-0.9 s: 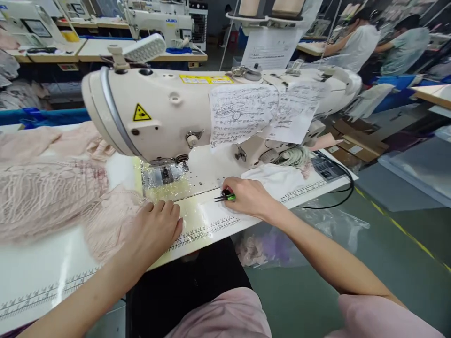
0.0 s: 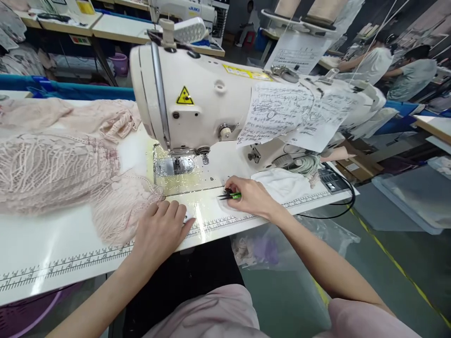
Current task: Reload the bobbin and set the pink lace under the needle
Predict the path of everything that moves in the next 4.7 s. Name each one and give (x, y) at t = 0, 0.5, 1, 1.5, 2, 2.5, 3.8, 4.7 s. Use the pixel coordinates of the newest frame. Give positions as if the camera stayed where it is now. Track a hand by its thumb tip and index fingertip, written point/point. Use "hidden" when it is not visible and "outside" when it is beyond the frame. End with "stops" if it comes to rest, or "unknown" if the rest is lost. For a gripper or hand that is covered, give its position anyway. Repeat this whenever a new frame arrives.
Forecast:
green thread snips: (231, 195) (245, 183) (241, 177) (244, 182) (186, 226) (277, 182) (305, 196) (309, 190)
white cloth: (282, 184) (267, 187) (267, 189) (272, 189) (263, 191) (253, 188) (273, 184) (265, 182)
left hand: (191, 214)/(178, 217) (192, 216)/(178, 217) (191, 219)/(176, 218) (252, 243)/(248, 221) (219, 290)/(223, 273) (228, 251)/(237, 237) (268, 183)/(266, 187) (285, 165)/(279, 164)
right hand: (232, 198)/(228, 189) (232, 183)/(232, 182) (236, 177)/(235, 176) (231, 180)/(224, 175) (190, 223)/(187, 212) (280, 185)/(267, 165) (299, 193)/(296, 179) (302, 187)/(301, 177)

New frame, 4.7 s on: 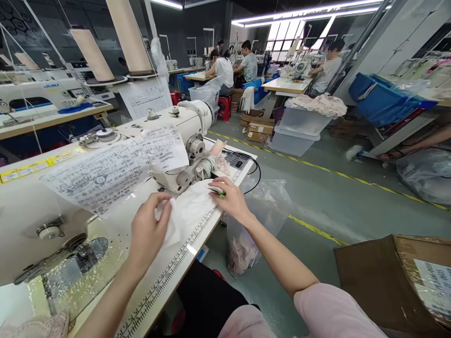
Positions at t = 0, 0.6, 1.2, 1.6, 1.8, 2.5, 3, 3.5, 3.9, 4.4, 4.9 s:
green thread snips: (218, 192) (223, 175) (240, 172) (159, 219) (157, 214) (163, 211) stops
small metal bobbin: (109, 320) (109, 320) (109, 320) (109, 324) outside outside outside outside outside outside outside
white cloth: (192, 207) (204, 196) (211, 194) (208, 194) stops
left hand: (170, 201)/(171, 199) (195, 216)/(195, 201) (206, 223)/(202, 201) outside/(113, 325) outside/(111, 331) outside outside outside outside outside outside
right hand: (212, 194)/(207, 187) (219, 175)/(215, 175) (229, 172)/(229, 166) (160, 225)/(142, 221) (156, 217)/(145, 215) outside outside outside outside (161, 332)/outside outside

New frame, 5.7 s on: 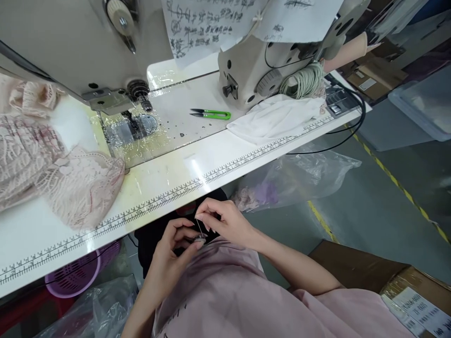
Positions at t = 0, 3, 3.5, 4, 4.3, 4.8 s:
right hand: (198, 214)/(200, 221) (202, 152)/(198, 155) (205, 155)/(211, 160) (300, 145)/(281, 143) (286, 144)/(272, 143) (270, 149)/(266, 147)

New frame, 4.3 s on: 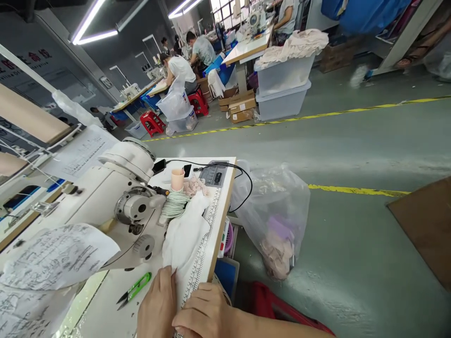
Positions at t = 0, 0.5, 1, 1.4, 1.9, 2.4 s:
left hand: (167, 279)/(170, 277) outside/(166, 319) outside outside outside outside
right hand: (176, 333)/(176, 323) (178, 334)/outside outside outside outside unknown

